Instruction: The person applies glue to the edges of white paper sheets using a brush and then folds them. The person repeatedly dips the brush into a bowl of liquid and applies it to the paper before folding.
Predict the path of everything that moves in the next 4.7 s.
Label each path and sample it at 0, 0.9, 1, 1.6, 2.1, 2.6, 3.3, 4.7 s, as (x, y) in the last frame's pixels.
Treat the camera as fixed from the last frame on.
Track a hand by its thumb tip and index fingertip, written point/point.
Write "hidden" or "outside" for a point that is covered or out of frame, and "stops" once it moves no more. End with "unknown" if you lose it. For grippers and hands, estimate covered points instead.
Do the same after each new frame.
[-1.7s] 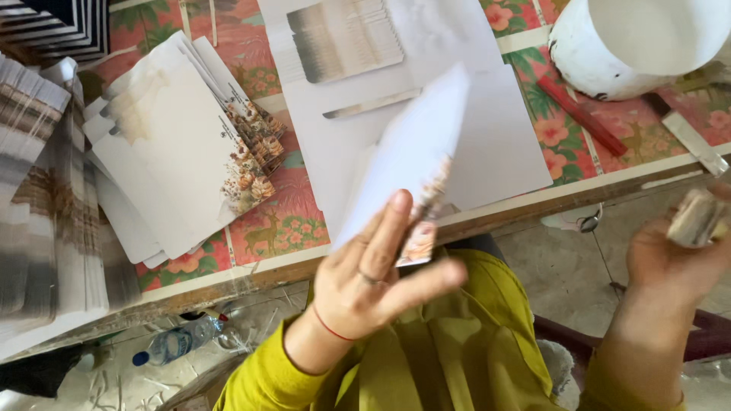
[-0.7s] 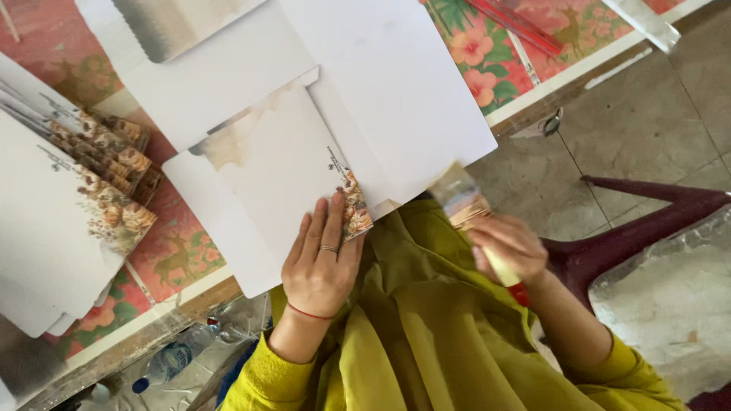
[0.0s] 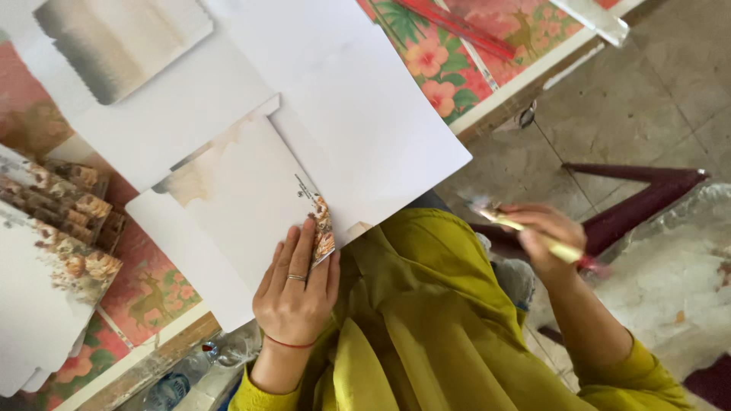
paintbrush with cream and red handle: (535, 234) (427, 226) (472, 209) (486, 227) (466, 265) (535, 214) (354, 217) (425, 255)
white floral paper card: (238, 211) (261, 206) (271, 223) (233, 208) (241, 210) (238, 210) (204, 233) (211, 213)
white floral paper card: (371, 131) (353, 218) (346, 241) (333, 204) (347, 210) (341, 208) hidden hidden
white floral paper card: hidden hidden hidden (371, 126) (371, 126) (371, 126) (289, 199) (319, 209)
left hand: (333, 249)/(329, 238) (349, 260)/(346, 251) (341, 284)/(346, 272) (348, 242)/(320, 223) (353, 246)/(330, 230) (342, 249)/(328, 239) (264, 272)/(268, 278) (338, 252)/(312, 234)
right hand: (526, 222)/(515, 219) (395, 183)/(384, 142) (454, 161)/(442, 128) (476, 253)/(481, 243) (466, 277)/(463, 268) (534, 215)/(529, 205) (345, 220)/(328, 169) (438, 278)/(434, 271)

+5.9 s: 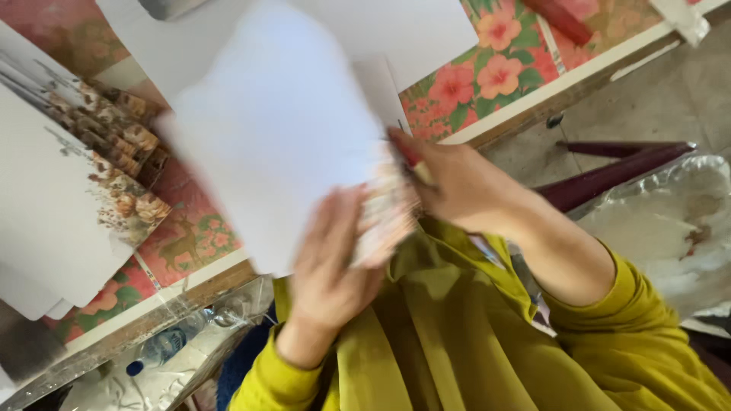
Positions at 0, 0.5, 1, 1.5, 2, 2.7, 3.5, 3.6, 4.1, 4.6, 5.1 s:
paintbrush with cream and red handle: (432, 185) (652, 133) (488, 227) (489, 220) (648, 209) (427, 173) (460, 73) (465, 73) (553, 122) (553, 124) (548, 118)
white floral paper card: (286, 148) (201, 82) (299, 146) (307, 139) (283, 131) (272, 150) (293, 168) (287, 178) outside outside outside
white floral paper card: (383, 103) (329, 64) (411, 161) (417, 159) hidden hidden hidden hidden hidden hidden hidden
white floral paper card: hidden hidden (451, 81) (451, 81) (404, 30) (363, 133) (406, 149) (407, 151) (57, 105) hidden hidden
left hand: (382, 250)/(363, 229) (330, 121)/(314, 100) (411, 199)/(380, 183) (419, 200)/(386, 191) (339, 196)/(346, 217) (319, 218)/(317, 224) (377, 225)/(375, 212) (367, 233)/(368, 221) (59, 219)/(82, 214) (133, 56)/outside (67, 200)/(55, 167)
right hand: (419, 179)/(403, 125) (714, 151)/(666, 127) (485, 239)/(487, 231) (489, 241)/(496, 227) (683, 163)/(653, 156) (415, 172)/(411, 129) (410, 43)/(376, 41) (410, 29)/(379, 24) (532, 84)/(494, 51) (540, 76)/(508, 46) (535, 67)/(504, 38)

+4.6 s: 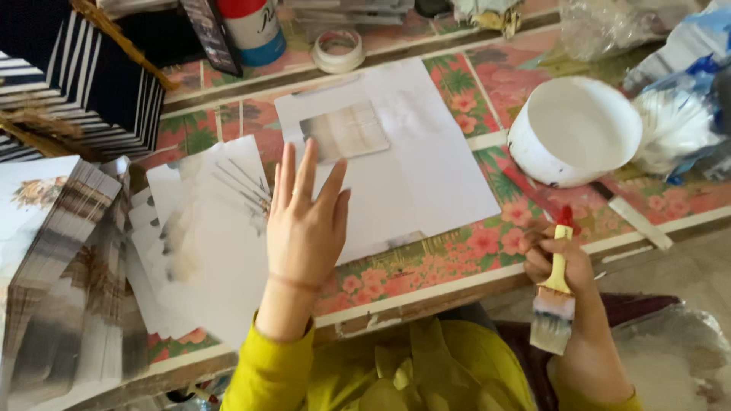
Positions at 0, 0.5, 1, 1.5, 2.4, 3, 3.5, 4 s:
paintbrush with cream and red handle: (557, 280) (554, 275) (551, 277) (555, 279) (554, 280) (646, 266) (649, 120) (643, 116)
white floral paper card: (200, 263) (177, 344) (168, 320) (199, 310) (186, 235) (237, 227) stops
left hand: (337, 192)/(336, 168) (269, 248)/(276, 230) (340, 215)/(352, 208) (297, 323)/(246, 281) (257, 236)/(240, 191) (359, 80)/(337, 64) (357, 102)/(332, 86) (367, 123)/(344, 101)
right hand: (547, 247)/(524, 225) (543, 241)/(522, 220) (544, 243)/(529, 221) (545, 246)/(527, 223) (549, 242)/(533, 220) (723, 267)/(660, 252) (645, 99)/(645, 118) (642, 89)/(635, 112)

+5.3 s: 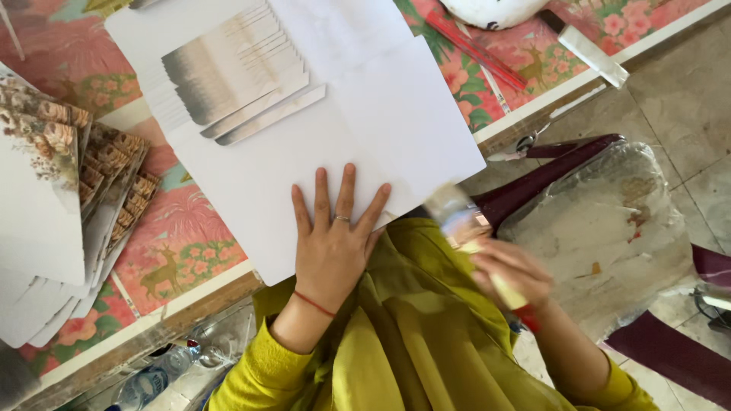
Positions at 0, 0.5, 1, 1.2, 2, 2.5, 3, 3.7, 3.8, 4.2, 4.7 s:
paintbrush with cream and red handle: (480, 253) (505, 237) (567, 221) (483, 242) (565, 180) (452, 257) (455, 255) (506, 221) (480, 246) (426, 228) (382, 222)
white floral paper card: (365, 160) (365, 160) (390, 131) (415, 152) (286, 179) (257, 190) (262, 189) (271, 196) (273, 201) (274, 202) (173, 183)
white floral paper card: hidden hidden hidden hidden hidden (396, 131) (396, 131) (419, 149) (412, 156) (353, 182) (312, 189)
left hand: (386, 223)/(391, 184) (387, 224)/(393, 184) (365, 230)/(361, 185) (389, 239)/(387, 200) (353, 281)/(300, 226) (376, 234)/(339, 230) (376, 245)/(341, 244) (380, 257)/(352, 257) (380, 253)/(354, 250) (357, 250)/(351, 248) (228, 298)/(214, 290)
right hand: (470, 271)/(472, 261) (497, 259)/(501, 245) (551, 182)/(535, 169) (439, 178)/(427, 146) (605, 148)/(593, 142) (455, 267)/(453, 268) (452, 272)/(456, 261) (485, 190)/(486, 170) (448, 191)/(445, 166) (388, 214)/(379, 182) (384, 230)/(371, 171)

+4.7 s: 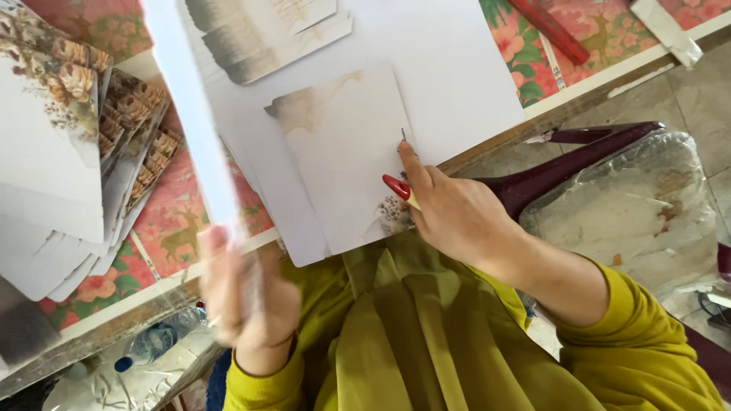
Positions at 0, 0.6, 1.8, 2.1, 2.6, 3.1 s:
paintbrush with cream and red handle: (413, 201) (441, 197) (440, 198) (441, 199) (445, 196) (446, 195)
white floral paper card: (203, 143) (258, 145) (26, 128) stops
white floral paper card: (343, 160) (370, 152) (330, 148) stops
left hand: (257, 270)/(244, 262) (345, 211)/(344, 212) (365, 179)/(372, 161) (367, 179)/(370, 160) (373, 175)/(375, 151) (374, 176)/(373, 154)
right hand: (415, 209)/(406, 144) (417, 194)/(409, 143) (413, 196)/(394, 159) (406, 203)/(399, 159) (417, 194)/(402, 158) (416, 194)/(401, 157)

